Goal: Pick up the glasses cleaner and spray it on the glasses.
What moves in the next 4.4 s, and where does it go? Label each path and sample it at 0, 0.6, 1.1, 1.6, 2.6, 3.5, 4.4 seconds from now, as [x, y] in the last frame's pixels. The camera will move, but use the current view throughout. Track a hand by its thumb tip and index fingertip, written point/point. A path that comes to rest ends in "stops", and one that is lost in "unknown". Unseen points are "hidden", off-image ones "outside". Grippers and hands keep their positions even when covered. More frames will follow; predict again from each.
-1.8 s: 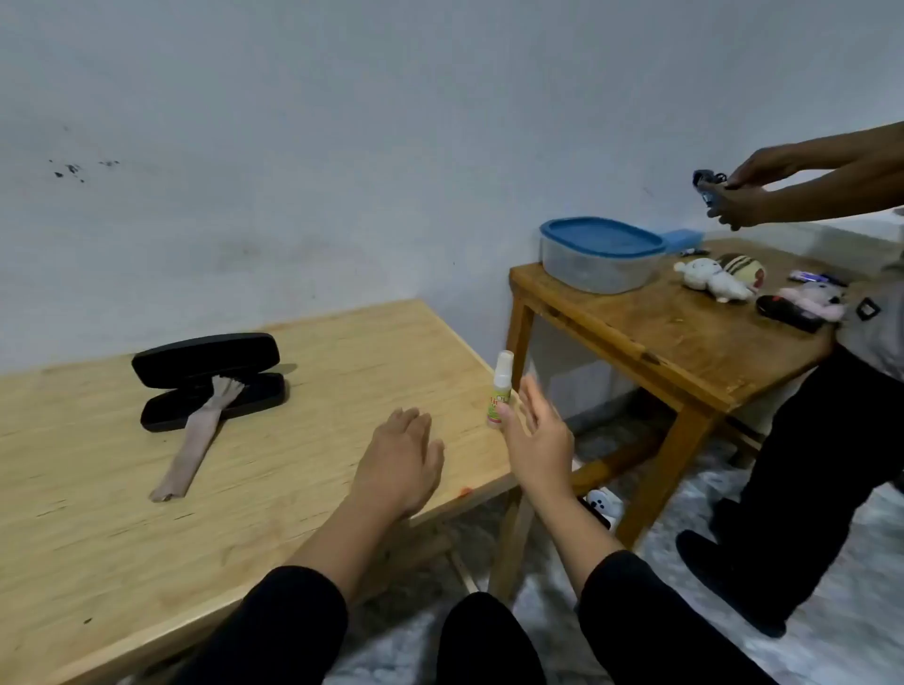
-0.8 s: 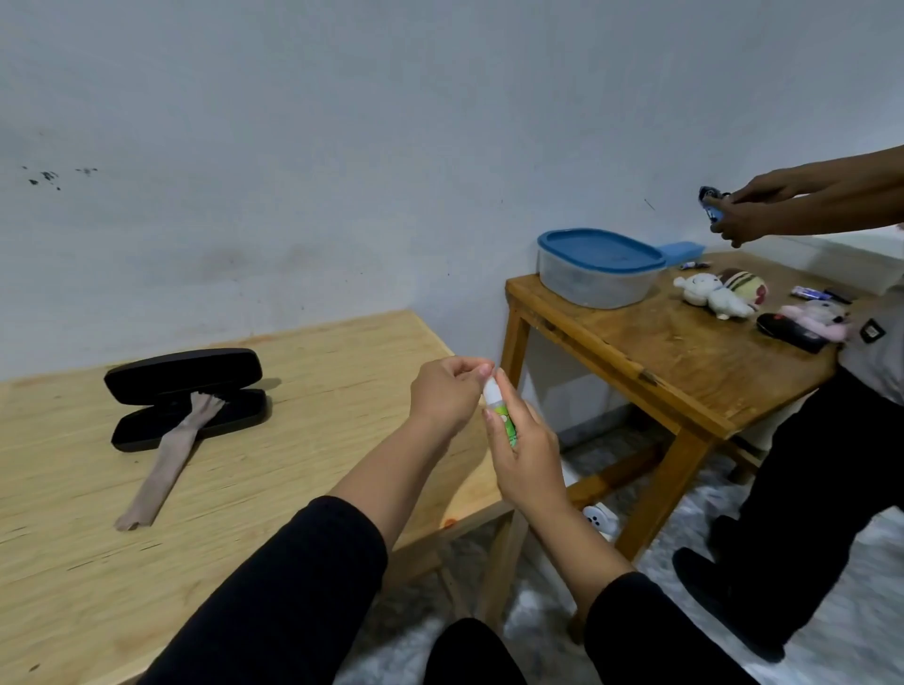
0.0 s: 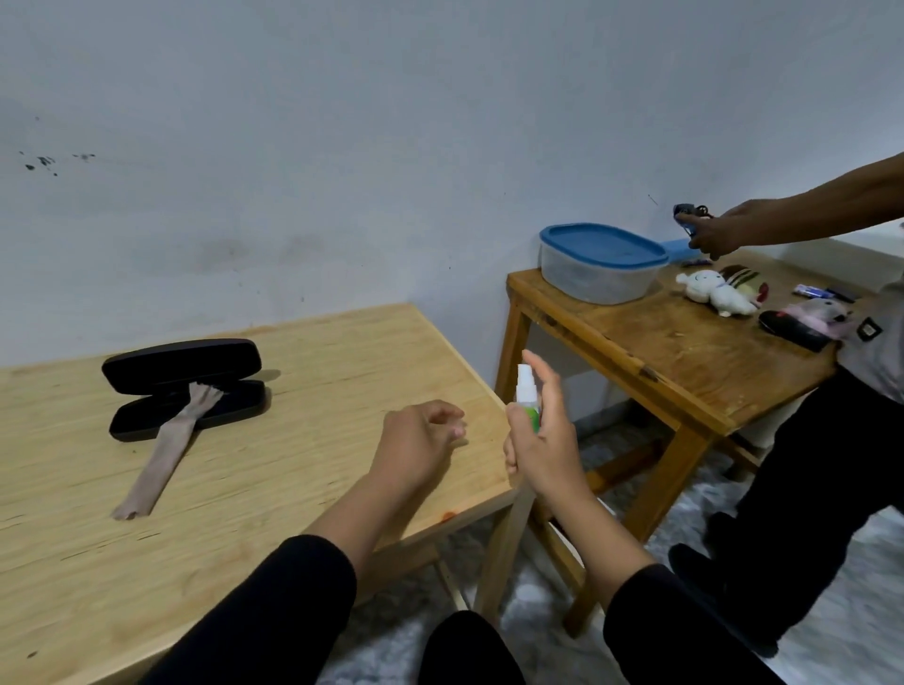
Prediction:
small spray bottle with green label: [528, 405] [516, 410] [453, 379] [229, 360] outside outside outside
clear-framed glasses: hidden hidden outside outside outside [2, 460] outside
left hand: [462, 422]/[463, 410] [464, 422]/[454, 394] [355, 370]/[338, 364] [54, 357]/[29, 352] outside outside outside
right hand: [511, 400]/[520, 349] [499, 394]/[500, 366] [436, 366]/[434, 334] [212, 354]/[195, 315] outside outside outside

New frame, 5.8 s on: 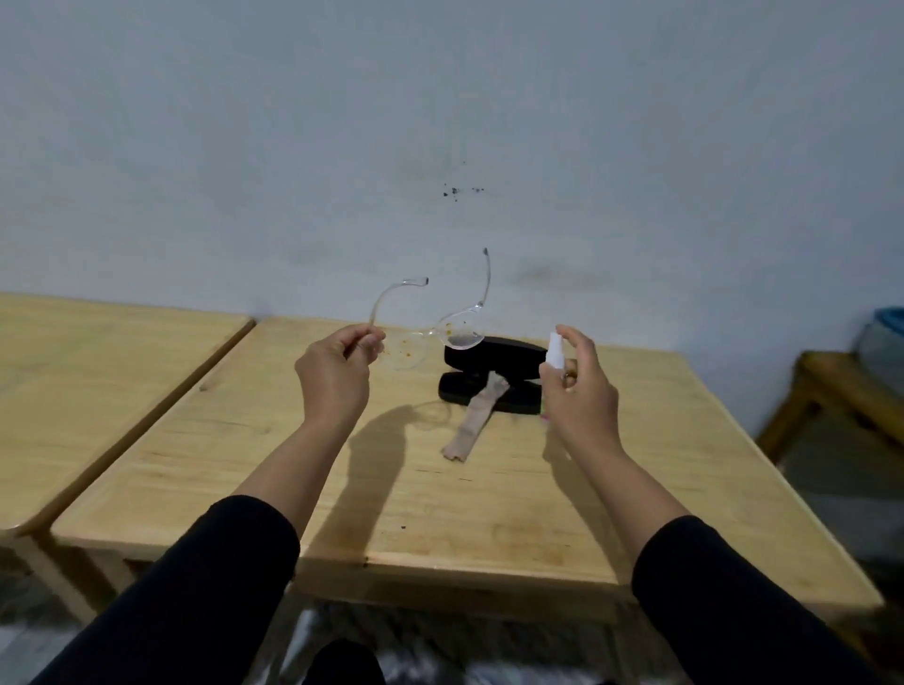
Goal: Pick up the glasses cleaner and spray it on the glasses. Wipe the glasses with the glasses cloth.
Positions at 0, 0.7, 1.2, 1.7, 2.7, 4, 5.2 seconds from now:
small spray bottle with green label: [554, 363] [843, 506] [829, 517] [812, 518] stops
clear-framed glasses: [431, 335] [620, 380] [627, 387] [605, 366] [374, 361] [394, 374] [475, 398]
pinkish-beige glasses cloth: [476, 415] [476, 415] [476, 415] [475, 419] [473, 425] [460, 379] [491, 393]
left hand: [367, 337]/[382, 334] [560, 364]/[569, 366] [568, 370]/[576, 371] [545, 354]/[554, 352] [319, 358]/[329, 357] [340, 371]/[348, 370] [427, 392]/[439, 393]
right hand: [548, 364]/[551, 324] [849, 491]/[872, 448] [834, 508]/[857, 462] [823, 447]/[845, 409] [486, 380]/[474, 369] [474, 379]/[470, 383] [507, 387]/[509, 378]

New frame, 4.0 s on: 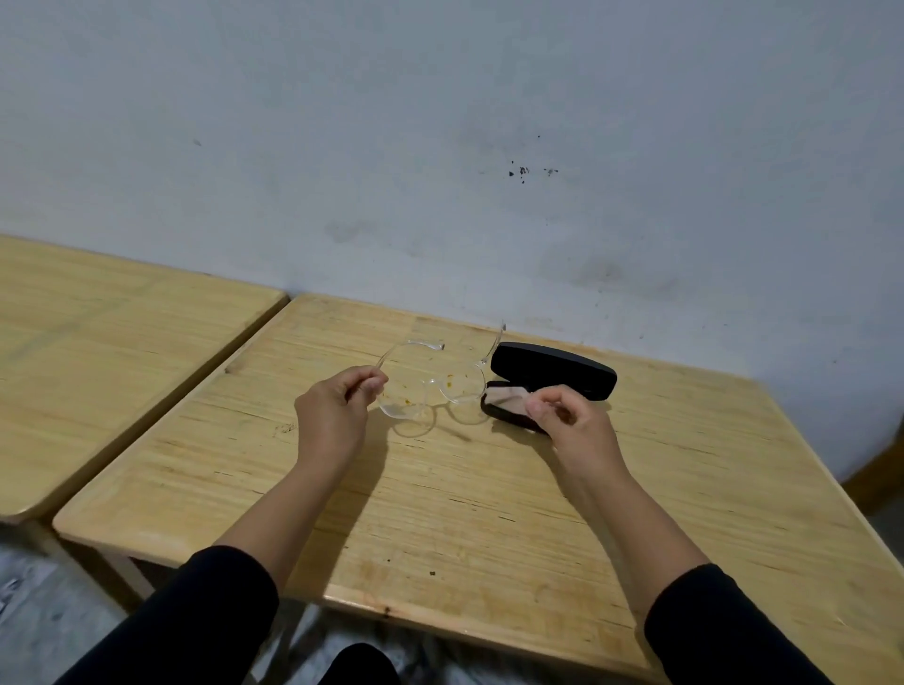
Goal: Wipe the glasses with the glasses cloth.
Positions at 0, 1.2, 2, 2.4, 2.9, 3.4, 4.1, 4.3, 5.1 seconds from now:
clear-framed glasses: [434, 384] [532, 432] [523, 426] [564, 437] [555, 426] [569, 424] [549, 421] [541, 423] [585, 424]
pinkish-beige glasses cloth: [511, 401] [551, 428] [561, 464] [585, 429] [573, 425] [594, 417] [568, 436] [560, 445] [605, 406]
left hand: [373, 375]/[382, 373] [473, 417]/[489, 423] [458, 395]/[470, 405] [483, 426]/[505, 436] [477, 403]/[495, 414] [486, 408]/[506, 416] [475, 391]/[489, 403] [463, 389]/[481, 401] [508, 411]/[518, 428]
right hand: [527, 401]/[523, 406] [569, 420]/[574, 411] [567, 458]/[552, 458] [610, 427]/[609, 413] [591, 425]/[577, 419] [617, 415]/[615, 402] [576, 433]/[566, 426] [571, 449]/[556, 440] [627, 408]/[628, 392]

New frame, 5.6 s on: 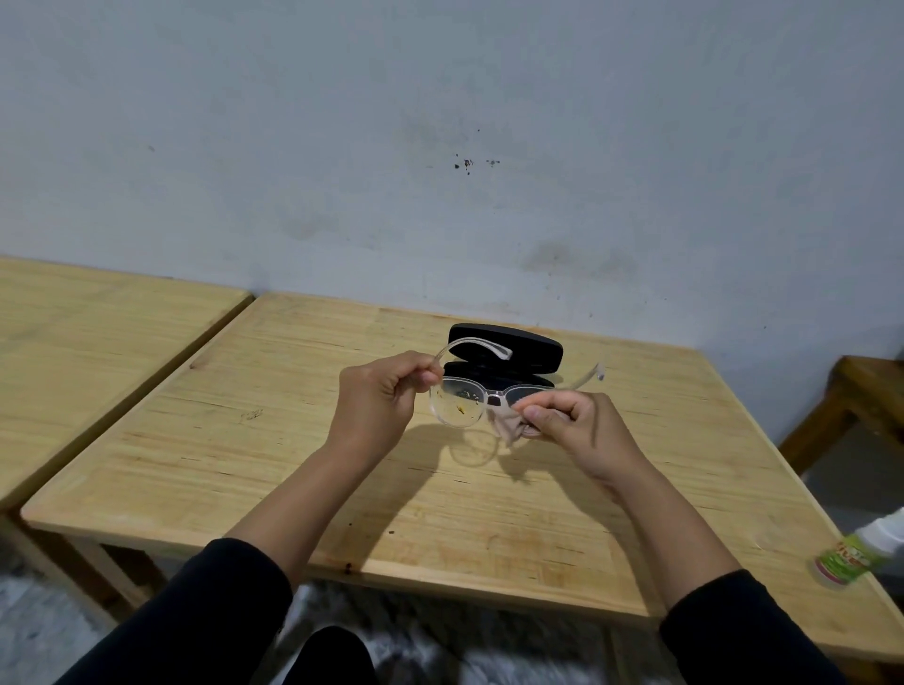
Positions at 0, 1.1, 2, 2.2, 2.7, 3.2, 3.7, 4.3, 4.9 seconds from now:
clear-framed glasses: [493, 395] [496, 374] [514, 371] [506, 380] [524, 380] [508, 382] [518, 373] [501, 378] [507, 369]
pinkish-beige glasses cloth: [513, 422] [472, 392] [459, 390] [451, 406] [493, 392] [452, 408] [492, 390] [446, 411] [476, 397]
left hand: [419, 370]/[438, 376] [435, 378]/[447, 381] [443, 376]/[467, 371] [433, 379]/[451, 375] [454, 400]/[475, 402] [433, 379]/[451, 376] [438, 394]/[464, 397] [422, 372]/[440, 378] [440, 391]/[461, 395]
right hand: [524, 412]/[512, 409] [484, 390]/[488, 381] [470, 386]/[459, 371] [458, 394]/[449, 386] [507, 397]/[500, 382] [463, 400]/[447, 389] [513, 395]/[504, 377] [459, 403]/[441, 396] [490, 388]/[484, 371]

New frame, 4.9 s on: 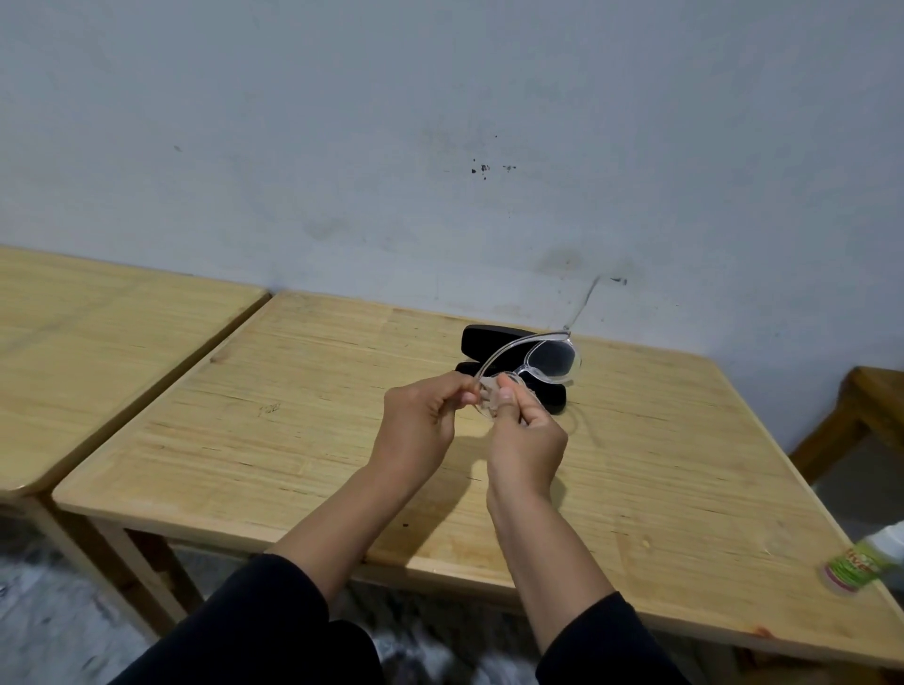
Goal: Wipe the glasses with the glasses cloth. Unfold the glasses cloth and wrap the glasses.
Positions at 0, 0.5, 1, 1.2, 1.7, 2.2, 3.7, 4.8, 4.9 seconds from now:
clear-framed glasses: [521, 369] [484, 366] [301, 354] [255, 381] [269, 389] stops
pinkish-beige glasses cloth: [490, 395] [447, 410] [443, 432] [431, 439] [426, 440] [453, 432] [543, 377] [561, 419] [555, 419]
left hand: [456, 388]/[477, 393] [413, 371]/[427, 369] [233, 393]/[245, 383] [198, 421]/[212, 407] [205, 427]/[227, 400] [435, 441]/[436, 401] [506, 337]/[513, 327] [503, 368]/[511, 350] [500, 358]/[504, 350]
right hand: [504, 387]/[498, 370] [460, 403]/[445, 393] [455, 427]/[442, 418] [442, 435]/[432, 426] [440, 435]/[427, 426] [463, 425]/[462, 404] [573, 326]/[569, 325] [618, 377]/[619, 364] [626, 383]/[625, 366]

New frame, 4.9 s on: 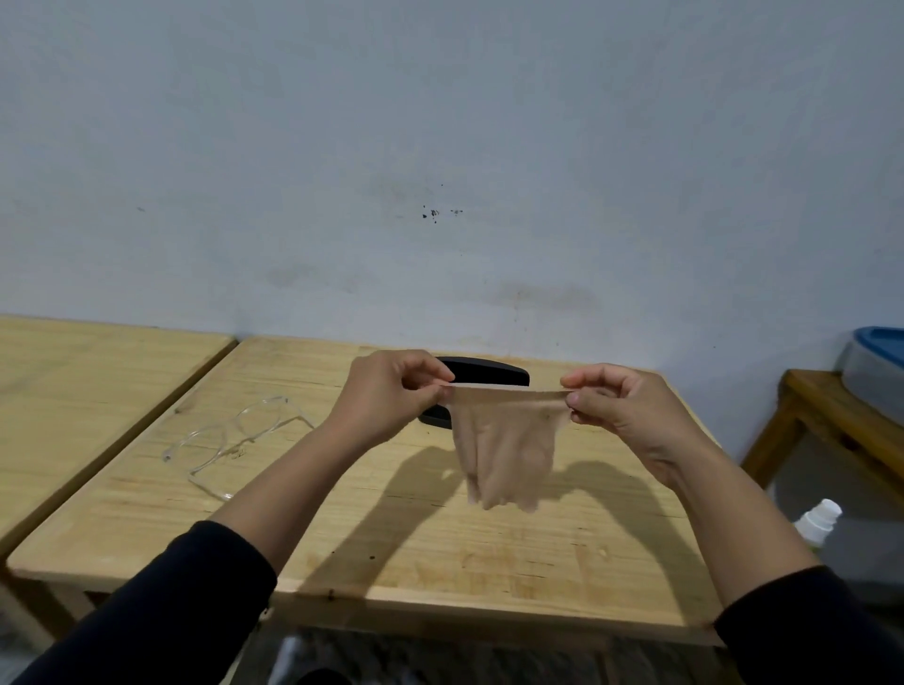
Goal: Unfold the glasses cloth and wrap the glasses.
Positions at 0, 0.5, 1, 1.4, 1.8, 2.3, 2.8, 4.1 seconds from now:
clear-framed glasses: [232, 436] [232, 436] [232, 436] [232, 436] [232, 436] [232, 436] [232, 436] [424, 448]
pinkish-beige glasses cloth: [506, 441] [514, 379] [487, 500] [484, 515] [481, 514] [479, 512] [436, 527] [436, 527]
left hand: [451, 387]/[453, 380] [458, 330]/[462, 327] [429, 548]/[438, 539] [446, 483]/[447, 472] [454, 476]/[445, 451] [453, 482]/[445, 449] [362, 445]/[370, 429] [373, 420]/[382, 408]
right hand: [565, 402]/[562, 386] [591, 351]/[583, 335] [548, 536]/[540, 531] [548, 488]/[540, 474] [509, 470]/[504, 453] [515, 472]/[513, 451] [439, 438]/[426, 428] [497, 406]/[488, 394]

